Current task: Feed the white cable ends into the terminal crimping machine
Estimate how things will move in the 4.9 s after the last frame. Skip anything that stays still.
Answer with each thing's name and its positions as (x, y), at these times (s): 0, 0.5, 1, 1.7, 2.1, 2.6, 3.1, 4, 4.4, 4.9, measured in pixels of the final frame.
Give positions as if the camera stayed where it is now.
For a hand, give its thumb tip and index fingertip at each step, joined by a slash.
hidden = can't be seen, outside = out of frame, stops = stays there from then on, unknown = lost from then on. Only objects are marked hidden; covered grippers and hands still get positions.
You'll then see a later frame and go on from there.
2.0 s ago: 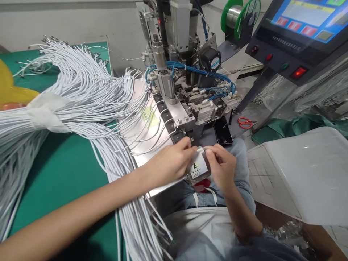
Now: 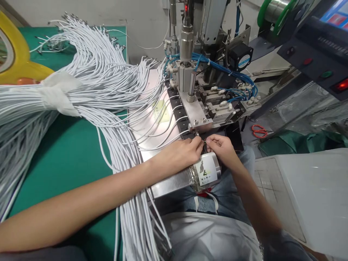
white cable: (204, 142) (205, 141) (199, 143) (151, 148) (163, 138) stops
white cable: (157, 214) (157, 214) (157, 214) (160, 214) (143, 168) (219, 153) (217, 156) (211, 152) (212, 152) (205, 142)
left hand: (191, 149)/(199, 145) (192, 148)/(199, 145) (187, 152)/(187, 154) (180, 145)/(183, 148) (221, 178)/(209, 179) (207, 153)/(213, 157) (209, 158)/(210, 163) (206, 156)/(202, 160) (199, 154)/(204, 157) (193, 145)/(195, 146)
right hand: (205, 140)/(206, 145) (205, 137)/(206, 141) (204, 139)/(207, 145) (166, 212)/(165, 222) (198, 191)/(196, 197) (227, 155)/(220, 150) (218, 154)/(213, 154) (215, 147)/(212, 158) (214, 150)/(214, 160) (211, 140)/(208, 142)

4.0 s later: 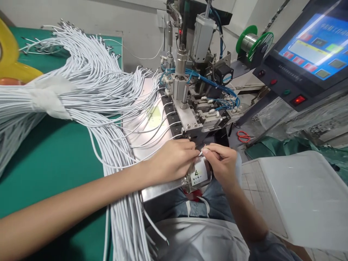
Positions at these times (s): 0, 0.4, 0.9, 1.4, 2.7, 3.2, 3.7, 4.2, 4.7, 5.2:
white cable: (202, 151) (202, 152) (196, 145) (196, 144) (188, 144) (141, 155) (157, 138) stops
white cable: (154, 227) (154, 227) (154, 227) (154, 227) (154, 227) (151, 211) (205, 158) (204, 149) (204, 150) (199, 151)
left hand: (198, 156)/(194, 161) (191, 155)/(195, 158) (186, 148)/(187, 149) (184, 151)/(192, 147) (173, 152)/(174, 156) (172, 147)/(175, 150) (201, 165)/(197, 164) (200, 154)/(205, 158) (199, 153)/(204, 157) (193, 149)/(194, 156)
right hand: (205, 148)/(203, 158) (204, 151)/(204, 161) (202, 143)/(199, 146) (197, 143)/(198, 147) (208, 147)/(209, 156) (152, 218)/(154, 233) (204, 162)/(205, 159) (208, 148)/(202, 147) (208, 151)/(202, 151) (203, 153)/(202, 162)

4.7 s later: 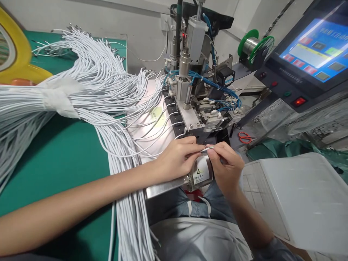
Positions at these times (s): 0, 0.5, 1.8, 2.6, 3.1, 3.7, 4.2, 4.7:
white cable: (207, 149) (201, 150) (203, 147) (200, 147) (201, 144) stops
left hand: (201, 152)/(206, 155) (196, 148)/(197, 155) (195, 150)/(197, 150) (199, 151)/(200, 157) (197, 148)/(200, 151) (194, 149)/(196, 150) (189, 149)/(196, 148) (187, 151)/(195, 147)
right hand: (210, 150)/(204, 150) (205, 152)/(204, 161) (205, 149)/(203, 158) (205, 146)/(202, 141) (207, 143)/(204, 145) (203, 144)/(204, 148) (200, 144)/(199, 147) (200, 142)/(198, 145)

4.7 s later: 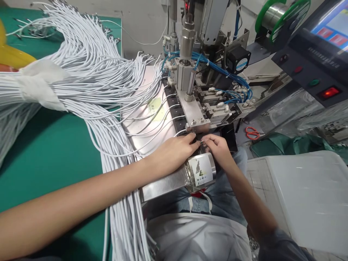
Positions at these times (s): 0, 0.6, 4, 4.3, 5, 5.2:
white cable: (201, 141) (201, 141) hidden hidden (162, 137) (162, 137)
white cable: hidden hidden hidden (146, 225) (217, 161) (218, 153)
right hand: (203, 139)/(200, 142) (201, 139)/(203, 143) (239, 207)/(230, 194) (148, 226)/(153, 233) (220, 163)/(222, 160) (224, 155)/(217, 151)

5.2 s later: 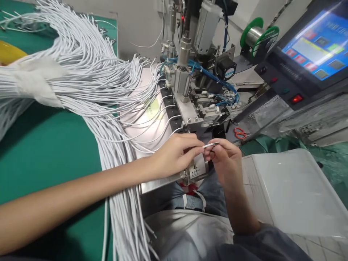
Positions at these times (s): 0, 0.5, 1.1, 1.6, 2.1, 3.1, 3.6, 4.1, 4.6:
white cable: (208, 146) (205, 146) (199, 144) (194, 137) (194, 136) (175, 133) (130, 153) (160, 144) (160, 144)
white cable: hidden hidden hidden hidden hidden hidden (146, 212) (211, 168) (212, 158)
left hand: (203, 148)/(207, 155) (202, 148)/(207, 152) (193, 147)/(191, 149) (186, 143)/(185, 146) (181, 146)/(190, 142) (169, 140)/(171, 142) (175, 140)/(176, 145) (208, 173)/(212, 170) (205, 162)/(205, 172)
right hand: (213, 147)/(207, 144) (208, 147)/(203, 144) (201, 145)/(200, 154) (201, 137)/(198, 143) (194, 137)/(199, 144) (187, 184)/(183, 187) (147, 216)/(146, 222) (217, 172)/(221, 172) (219, 158)/(215, 154)

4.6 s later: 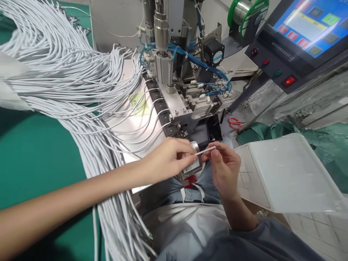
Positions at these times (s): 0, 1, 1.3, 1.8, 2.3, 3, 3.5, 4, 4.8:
white cable: (204, 151) (199, 152) (196, 146) (193, 144) (187, 141) (186, 136) (185, 134) stops
left hand: (197, 156)/(198, 166) (196, 155)/(199, 163) (189, 151)/(194, 155) (189, 148)/(191, 153) (183, 141)/(184, 147) (179, 136)/(179, 142) (175, 139)/(176, 143) (174, 141)/(183, 138) (175, 140)/(182, 137)
right hand: (212, 151)/(207, 147) (201, 149)/(196, 152) (199, 149)/(195, 154) (197, 145)/(192, 150) (193, 139)/(194, 149) (190, 136)/(195, 150) (191, 132)/(187, 135) (187, 132)/(188, 137) (187, 131)/(187, 135)

